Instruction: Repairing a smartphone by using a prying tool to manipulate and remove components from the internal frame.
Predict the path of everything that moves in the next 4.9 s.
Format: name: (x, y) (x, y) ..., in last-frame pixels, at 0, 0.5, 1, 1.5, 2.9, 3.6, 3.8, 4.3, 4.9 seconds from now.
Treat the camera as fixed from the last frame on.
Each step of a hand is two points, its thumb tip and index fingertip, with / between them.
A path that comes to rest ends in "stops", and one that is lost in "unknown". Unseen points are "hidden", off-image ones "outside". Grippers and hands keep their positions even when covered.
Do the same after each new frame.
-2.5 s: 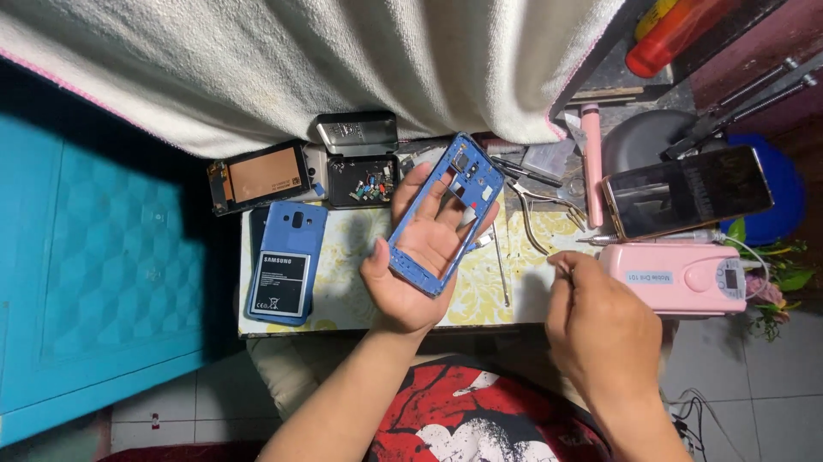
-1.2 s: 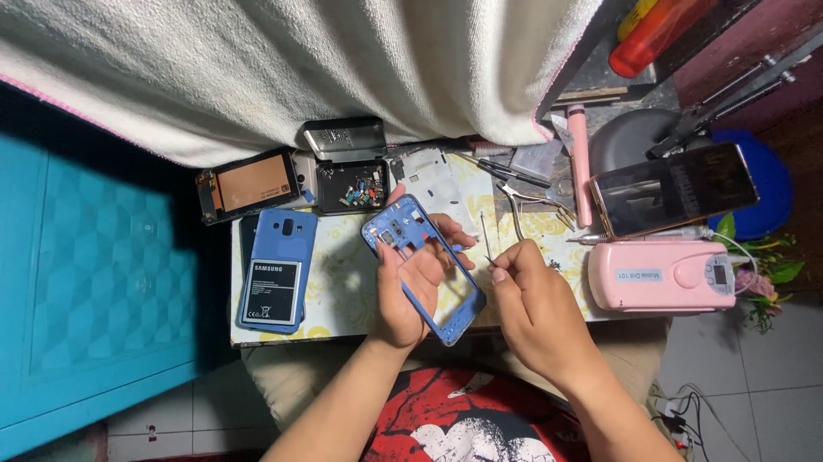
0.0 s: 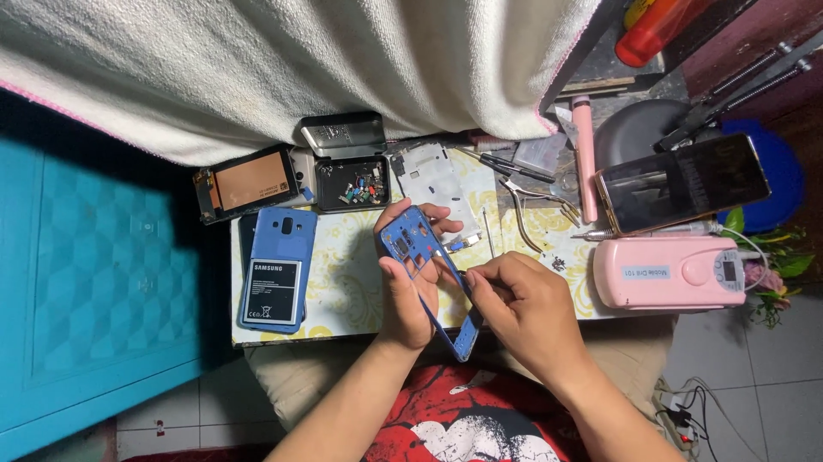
blue phone mid-frame: (431, 282) (437, 281) (438, 281) (444, 281) (437, 282) (436, 243) (451, 237) (510, 232) (501, 234)
small black prying tool: (464, 273) (463, 269) (466, 277) (466, 277) (472, 274) (446, 255) (473, 260) (527, 234) (515, 239)
left hand: (373, 262)/(409, 202) (389, 260)/(413, 202) (405, 252)/(412, 202) (421, 254)/(419, 200) (393, 248)/(414, 200) (568, 348)/(564, 280) (561, 338)/(581, 308) (511, 375)/(505, 356) (439, 250)/(432, 181)
right hand: (474, 273)/(473, 278) (474, 270)/(474, 274) (473, 276)/(476, 285) (475, 276)/(477, 287) (482, 276)/(484, 285) (477, 282)/(471, 257) (489, 276)/(484, 273) (542, 246)/(536, 249) (525, 247)/(518, 255)

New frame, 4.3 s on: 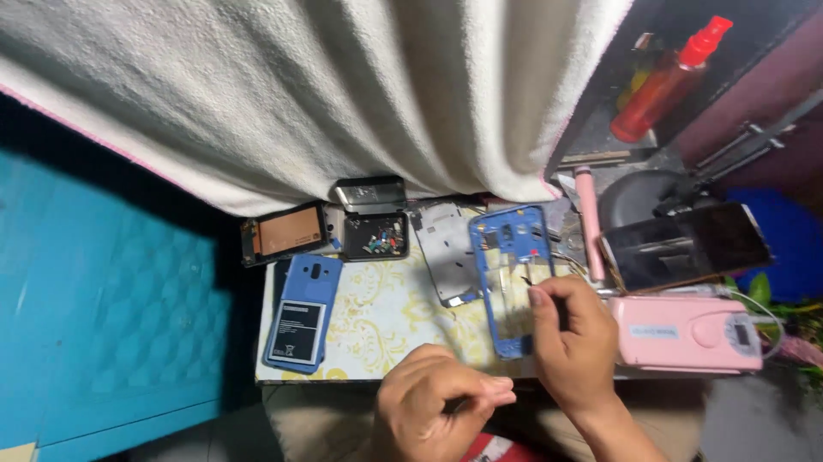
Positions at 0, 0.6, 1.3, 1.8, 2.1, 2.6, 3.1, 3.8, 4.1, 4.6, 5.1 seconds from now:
blue phone mid-frame: (513, 280) (504, 281) (469, 313) (498, 316) (481, 328) (422, 296) (437, 296) stops
small black prying tool: (529, 282) (516, 286) (538, 310) (568, 297) (548, 313) (501, 329) (485, 303) (475, 303) (478, 312) stops
left hand: (497, 397)/(495, 384) (441, 287)/(441, 231) (482, 333)/(500, 264) (510, 341)/(539, 268) (489, 351)/(510, 304) (375, 277)/(454, 245) (399, 265)/(420, 226) (414, 275)/(420, 226) (414, 274)/(419, 226) (419, 278)/(425, 231) (415, 282)/(424, 231)
right hand: (542, 294)/(537, 297) (525, 293)/(520, 301) (545, 312)/(533, 322) (578, 302)/(558, 308) (565, 319)/(549, 323) (505, 337)/(503, 334) (494, 307)/(499, 313) (481, 309)/(494, 313) (484, 315)/(498, 321) (481, 316)/(500, 326) (484, 320)/(497, 328)

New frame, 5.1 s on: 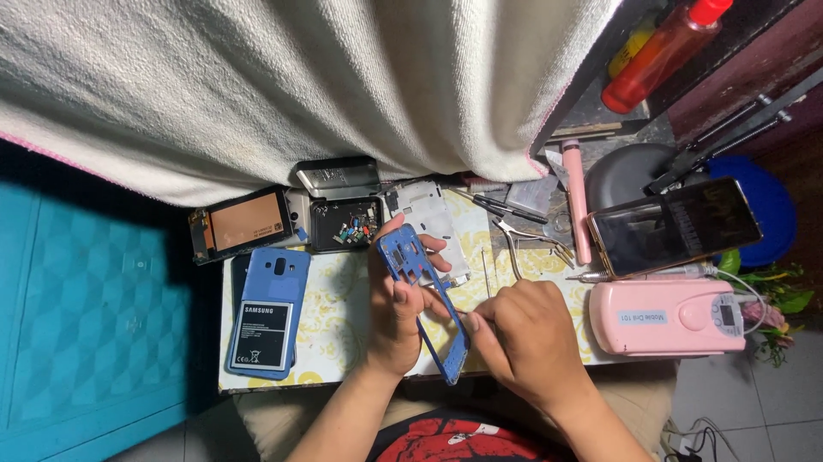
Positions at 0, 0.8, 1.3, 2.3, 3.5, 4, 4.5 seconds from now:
blue phone mid-frame: (424, 303) (432, 308) (435, 310) (428, 312) (405, 282) (397, 272) (400, 272)
small black prying tool: (463, 313) (457, 299) (461, 291) (474, 271) (484, 333) (466, 309) (466, 311)
left hand: (395, 288)/(402, 221) (408, 285)/(420, 222) (414, 288)/(433, 225) (407, 277)/(431, 223) (357, 271)/(379, 208) (344, 257)/(374, 206) (345, 257)/(378, 205)
right hand: (471, 317)/(485, 324) (464, 305)/(485, 314) (471, 303)/(473, 297) (482, 283)/(487, 283) (490, 339)/(486, 331) (478, 320)/(480, 315) (477, 317)/(476, 315)

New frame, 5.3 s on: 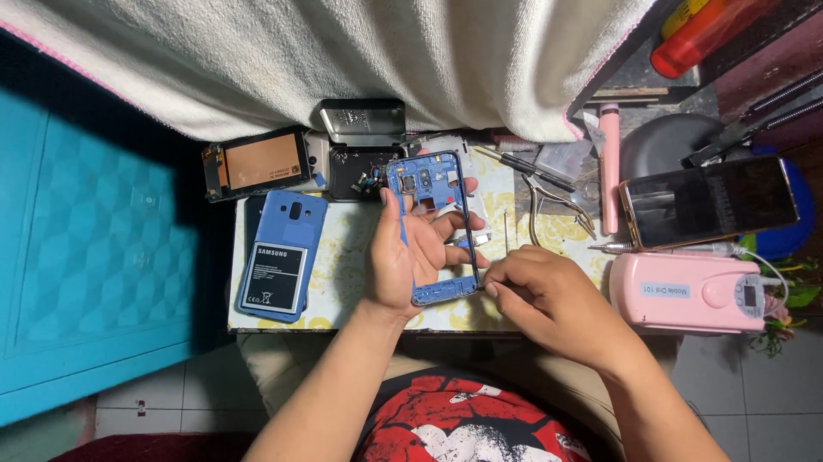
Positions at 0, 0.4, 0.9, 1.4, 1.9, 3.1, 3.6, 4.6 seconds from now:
blue phone mid-frame: (433, 228) (432, 228) (432, 229) (431, 227) (434, 230) (420, 213) (430, 203) (433, 205)
small black prying tool: (481, 290) (476, 292) (481, 289) (492, 294) (471, 309) (665, 318) (496, 265) (490, 263)
left hand: (380, 190)/(436, 187) (384, 186)/(440, 176) (383, 191)/(443, 167) (382, 193)/(432, 174) (388, 200)/(444, 179) (365, 219)/(446, 190) (390, 213)/(419, 164) (393, 214)/(438, 178)
right hand: (494, 282)/(491, 294) (488, 285)/(486, 304) (493, 291)/(493, 296) (490, 295)/(488, 272) (492, 288)/(487, 278) (656, 336)/(621, 336) (516, 271)/(506, 265) (503, 274)/(505, 272)

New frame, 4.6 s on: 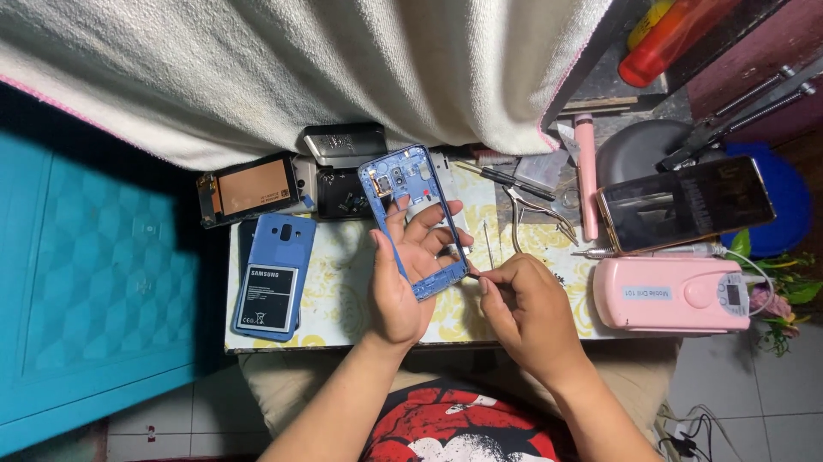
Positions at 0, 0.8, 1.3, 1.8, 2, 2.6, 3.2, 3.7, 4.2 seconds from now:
blue phone mid-frame: (413, 222) (423, 224) (422, 225) (422, 225) (423, 224) (424, 228) (441, 234) (423, 236) (421, 246)
small black prying tool: (473, 275) (473, 285) (469, 287) (470, 290) (469, 290) (481, 307) (469, 312) (477, 287) (479, 287)
left hand: (373, 233)/(417, 196) (379, 229)/(429, 195) (378, 226)/(426, 194) (376, 224)/(426, 197) (377, 224)/(427, 199) (381, 233)/(432, 202) (399, 244)/(455, 212) (386, 269)/(454, 222) (392, 305)/(451, 227)

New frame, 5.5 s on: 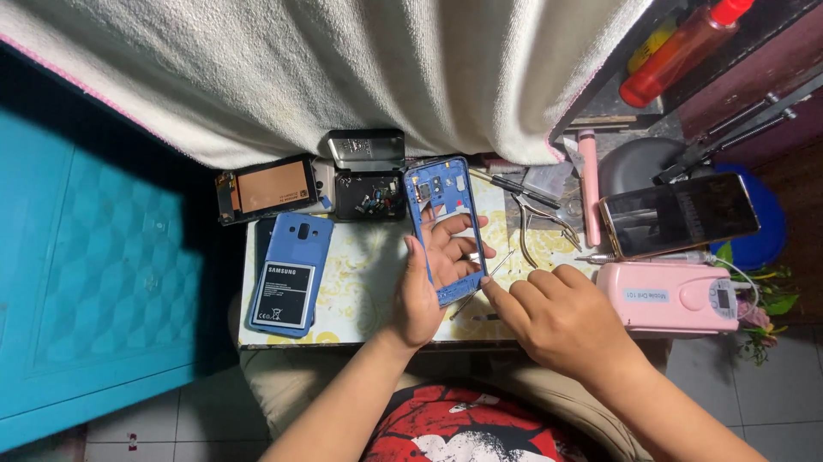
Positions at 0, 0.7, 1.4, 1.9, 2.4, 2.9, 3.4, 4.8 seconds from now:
blue phone mid-frame: (445, 231) (457, 234) (451, 228) (446, 230) (444, 230) (455, 234) (462, 234) (450, 234)
small black prying tool: (494, 317) (474, 324) (551, 253) (590, 259) (548, 291) (482, 314) (479, 314) (477, 309)
left hand: (408, 237)/(457, 209) (419, 239)/(461, 203) (416, 231)/(462, 208) (412, 233)/(456, 203) (406, 235)/(451, 203) (396, 242)/(465, 213) (392, 236)/(474, 220) (404, 253)/(477, 229)
right hand: (501, 298)/(492, 285) (489, 306)/(497, 299) (553, 265)/(557, 243) (615, 274)/(607, 275) (527, 304)/(548, 272) (494, 299)/(490, 296) stops

